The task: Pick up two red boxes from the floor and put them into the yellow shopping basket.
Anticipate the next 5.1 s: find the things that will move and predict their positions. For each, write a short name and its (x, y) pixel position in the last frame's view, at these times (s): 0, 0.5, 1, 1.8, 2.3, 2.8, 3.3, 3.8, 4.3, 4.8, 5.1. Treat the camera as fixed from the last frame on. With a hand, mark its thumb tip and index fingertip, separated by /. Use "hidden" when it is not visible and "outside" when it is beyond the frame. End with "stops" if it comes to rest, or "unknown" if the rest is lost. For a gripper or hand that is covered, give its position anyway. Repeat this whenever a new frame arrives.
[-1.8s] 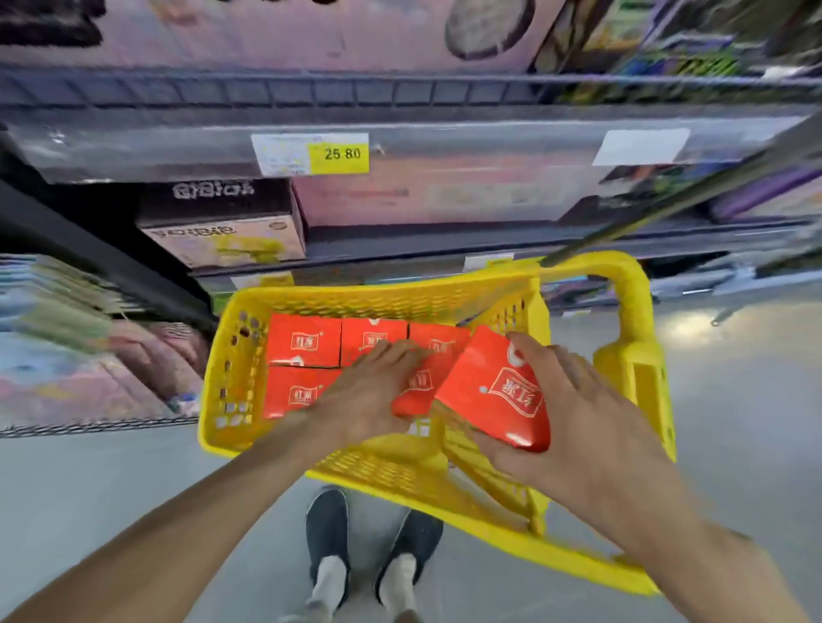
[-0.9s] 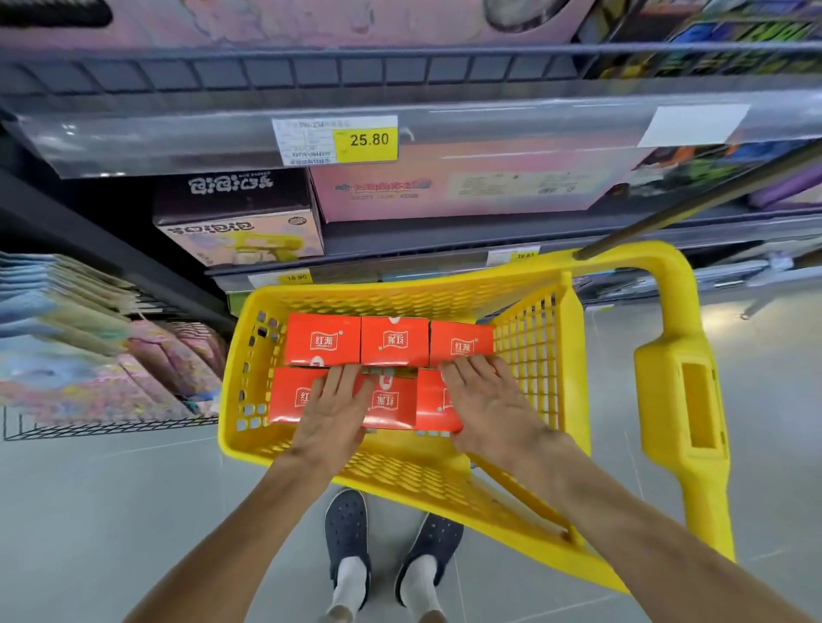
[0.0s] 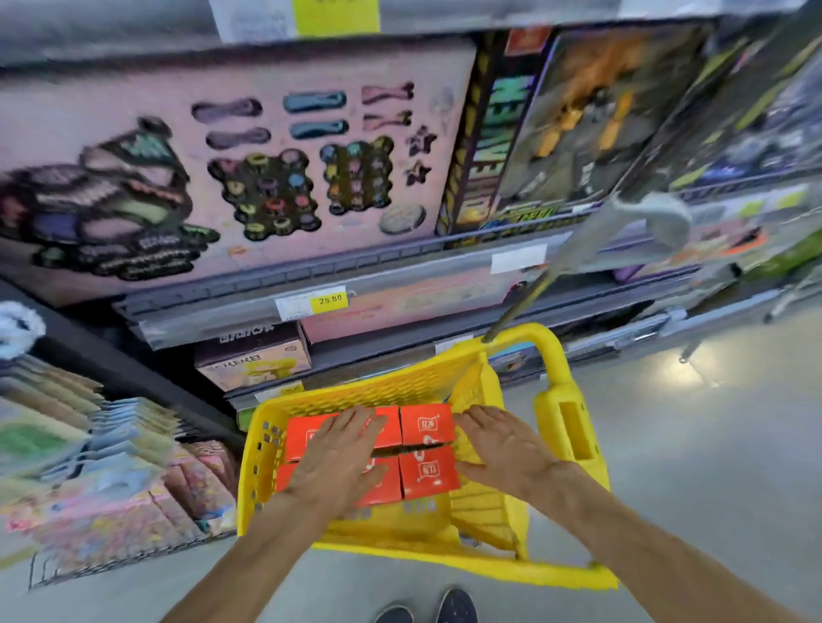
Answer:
left hand: (389, 463)/(388, 413) outside unknown
right hand: (453, 462)/(452, 411) outside unknown

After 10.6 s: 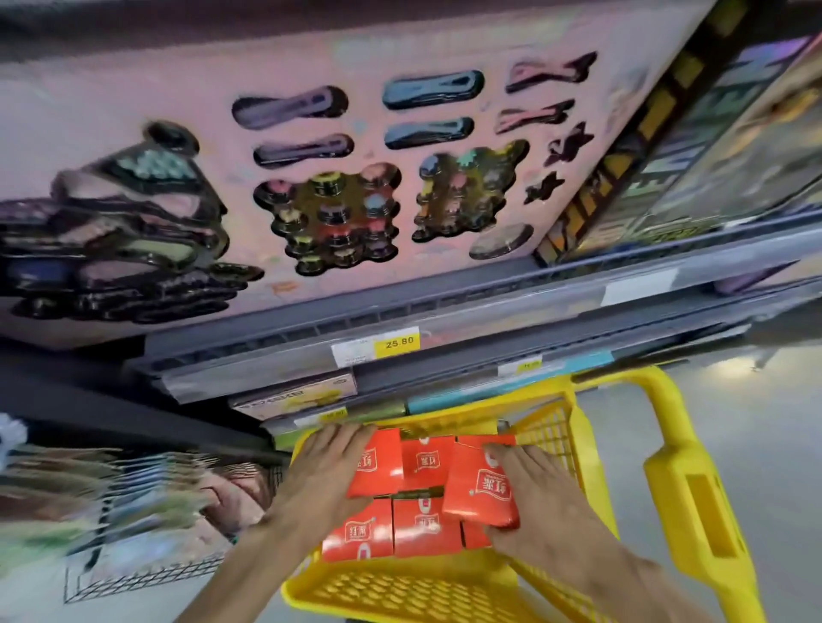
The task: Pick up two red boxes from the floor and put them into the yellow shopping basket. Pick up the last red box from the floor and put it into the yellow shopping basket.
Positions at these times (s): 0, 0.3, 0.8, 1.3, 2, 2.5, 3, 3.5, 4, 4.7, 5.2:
red box with white logo: (482, 482) (434, 454) (430, 458) (444, 450) stops
left hand: (372, 508)/(372, 430) (375, 510)/(370, 430) (377, 505)/(368, 425) (494, 566)/(498, 439) unknown
right hand: (484, 533)/(484, 457) (441, 489)/(431, 414) (438, 486)/(421, 413) (572, 556)/(581, 432) unknown

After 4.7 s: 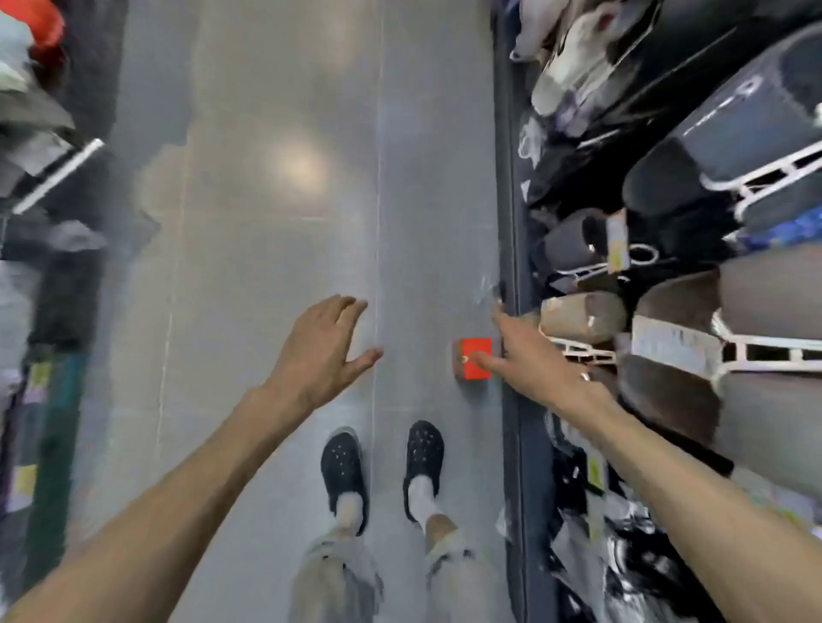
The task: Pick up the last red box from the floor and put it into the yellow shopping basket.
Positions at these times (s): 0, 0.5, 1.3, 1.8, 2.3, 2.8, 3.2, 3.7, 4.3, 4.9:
red box with white logo: (474, 358) (473, 357) (315, 154) hidden hidden hidden hidden hidden hidden hidden
left hand: (379, 347)/(360, 301) (366, 409)/(356, 389) (26, 274)/outside unknown
right hand: (468, 354)/(486, 322) (455, 359)/(497, 353) (303, 182)/(320, 138) unknown

